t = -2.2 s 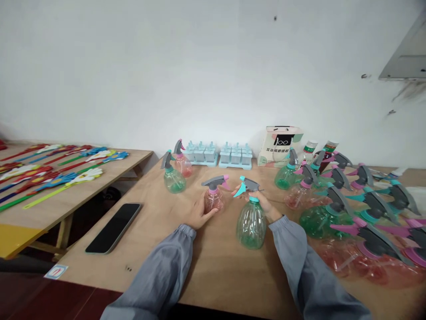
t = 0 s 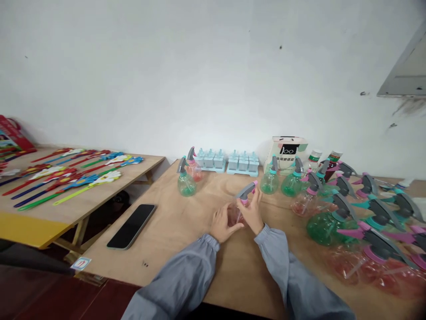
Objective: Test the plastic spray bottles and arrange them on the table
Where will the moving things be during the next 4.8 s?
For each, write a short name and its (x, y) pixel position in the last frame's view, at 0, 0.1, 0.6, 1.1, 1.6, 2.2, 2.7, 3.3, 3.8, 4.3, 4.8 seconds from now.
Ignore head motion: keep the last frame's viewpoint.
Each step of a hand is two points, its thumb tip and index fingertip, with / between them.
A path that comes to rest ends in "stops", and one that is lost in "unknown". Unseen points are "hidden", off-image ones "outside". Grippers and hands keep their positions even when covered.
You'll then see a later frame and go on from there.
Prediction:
pink spray bottle with pink trigger: (238, 210) (246, 211) (268, 240) (267, 251) (265, 249) (263, 254) (261, 258) (261, 258) (261, 224) (267, 222) (277, 218)
green spray bottle with teal trigger: (186, 180) (186, 180) (186, 180) (186, 180) (186, 180) (185, 181) (200, 190) (217, 203) stops
left hand: (241, 222)/(230, 202) (231, 213)/(222, 198) (195, 195)/(177, 188) unknown
right hand: (238, 198)/(252, 183) (246, 199)/(257, 185) (268, 210)/(254, 204) (262, 210)/(253, 215) (260, 212)/(250, 214) (258, 215)/(248, 216) (255, 220)/(244, 223) (256, 222)/(246, 222) (274, 202)/(267, 194) (282, 200)/(275, 193) (293, 198)/(286, 194)

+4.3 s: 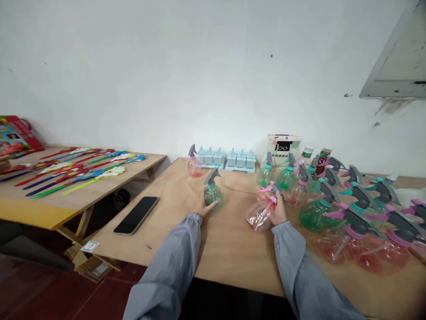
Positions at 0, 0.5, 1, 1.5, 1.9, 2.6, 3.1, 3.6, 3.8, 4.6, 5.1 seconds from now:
pink spray bottle with pink trigger: (262, 211) (271, 207) (278, 193) (277, 189) (274, 187) stops
green spray bottle with teal trigger: (212, 192) (214, 192) (214, 193) (217, 195) (235, 212) (248, 213) (255, 223) (250, 226) (252, 230) (249, 229) (249, 230)
pink spray bottle with pink trigger: (194, 164) (194, 164) (194, 164) (194, 164) (194, 164) (203, 183) (211, 199) stops
left hand: (217, 201)/(209, 187) (218, 201)/(210, 186) (218, 201)/(210, 187) (220, 205)/(213, 189) (239, 226)/(228, 204) unknown
right hand: (275, 190)/(269, 185) (285, 187)/(280, 185) (283, 182)/(281, 180) (271, 188)/(288, 180) (233, 204)/(243, 188) (244, 210)/(242, 190) (252, 205)/(243, 199) (250, 207)/(246, 203) stops

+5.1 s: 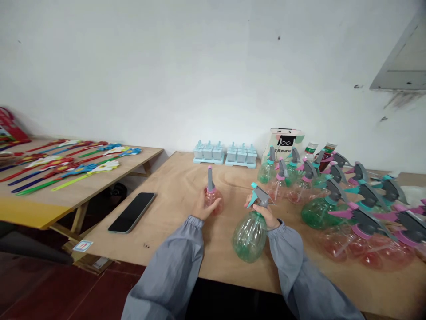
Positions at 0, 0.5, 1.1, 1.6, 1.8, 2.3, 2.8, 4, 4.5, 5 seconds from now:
green spray bottle with teal trigger: (251, 229) (256, 214) (288, 203) (289, 204) (288, 204) (288, 204) stops
pink spray bottle with pink trigger: (212, 196) (212, 196) (212, 196) (219, 207) (218, 213) (220, 214) (222, 217) (231, 225) (231, 218) (235, 209)
left hand: (219, 198)/(211, 188) (220, 199)/(212, 187) (220, 199)/(213, 189) (224, 208)/(220, 194) (225, 218)/(220, 189) (233, 199)/(230, 180) (229, 195)/(232, 184) (239, 205)/(246, 200) (237, 200)/(247, 193) (241, 197)/(251, 189)
right hand: (253, 204)/(247, 201) (261, 193)/(260, 193) (286, 187)/(292, 188) (283, 193)/(302, 187) (282, 197)/(295, 194) (281, 199)/(293, 196) (280, 199)/(292, 195) (279, 199)/(290, 194) stops

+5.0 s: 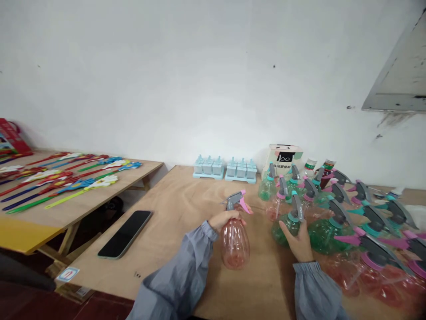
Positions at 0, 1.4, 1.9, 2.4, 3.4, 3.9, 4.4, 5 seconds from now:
pink spray bottle with pink trigger: (277, 202) (277, 202) (277, 202) (277, 202) (272, 213) hidden hidden (263, 226)
green spray bottle with teal trigger: (287, 224) (281, 227) (261, 232) (253, 235) (221, 232) (223, 234) stops
pink spray bottle with pink trigger: (235, 236) (202, 218) (197, 194) (192, 172) stops
left hand: (241, 219)/(251, 209) (207, 222)/(202, 205) unknown
right hand: (281, 221)/(291, 215) (274, 230)/(282, 214) (255, 247)/(263, 221) (247, 248)/(258, 225) (265, 215)/(277, 206) unknown

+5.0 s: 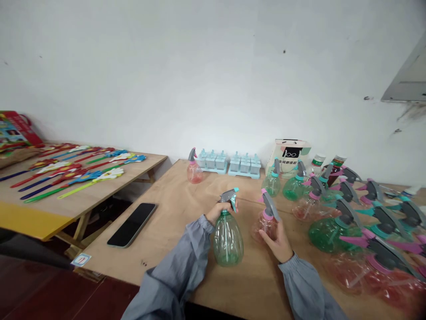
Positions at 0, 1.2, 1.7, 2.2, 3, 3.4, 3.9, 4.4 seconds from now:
pink spray bottle with pink trigger: (266, 223) (267, 224) (266, 223) (265, 223) (255, 226) (253, 225) (251, 225) (241, 232)
green spray bottle with teal trigger: (228, 233) (196, 199) (183, 183) stops
left hand: (233, 210)/(237, 207) (202, 185)/(201, 176) (190, 170)/(186, 164) (180, 176)/(167, 169) (258, 210)/(252, 202) (246, 202)/(247, 196) (249, 196)/(248, 194) (245, 204)/(247, 200)
right hand: (260, 229)/(267, 214) (261, 230)/(268, 214) (261, 229)/(268, 213) (259, 229)/(267, 214) (251, 237)/(266, 216) (251, 243)/(260, 218) (248, 244)/(261, 219) (273, 212)/(279, 201)

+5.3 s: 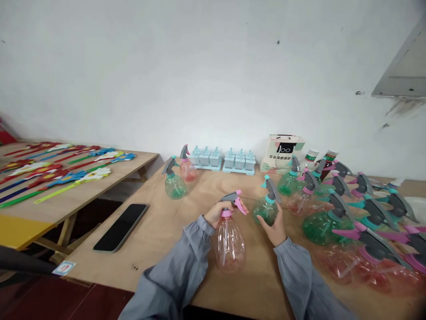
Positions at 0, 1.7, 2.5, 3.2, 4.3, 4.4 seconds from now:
green spray bottle with teal trigger: (266, 206) (262, 221) (260, 226) (258, 227) (251, 229) (250, 230)
pink spray bottle with pink trigger: (230, 236) hidden (163, 211) (159, 200) stops
right hand: (259, 214)/(274, 200) (254, 231)/(268, 213) (252, 234)/(266, 214) (249, 237)/(263, 216) (246, 241)/(258, 217) (245, 242)/(258, 217)

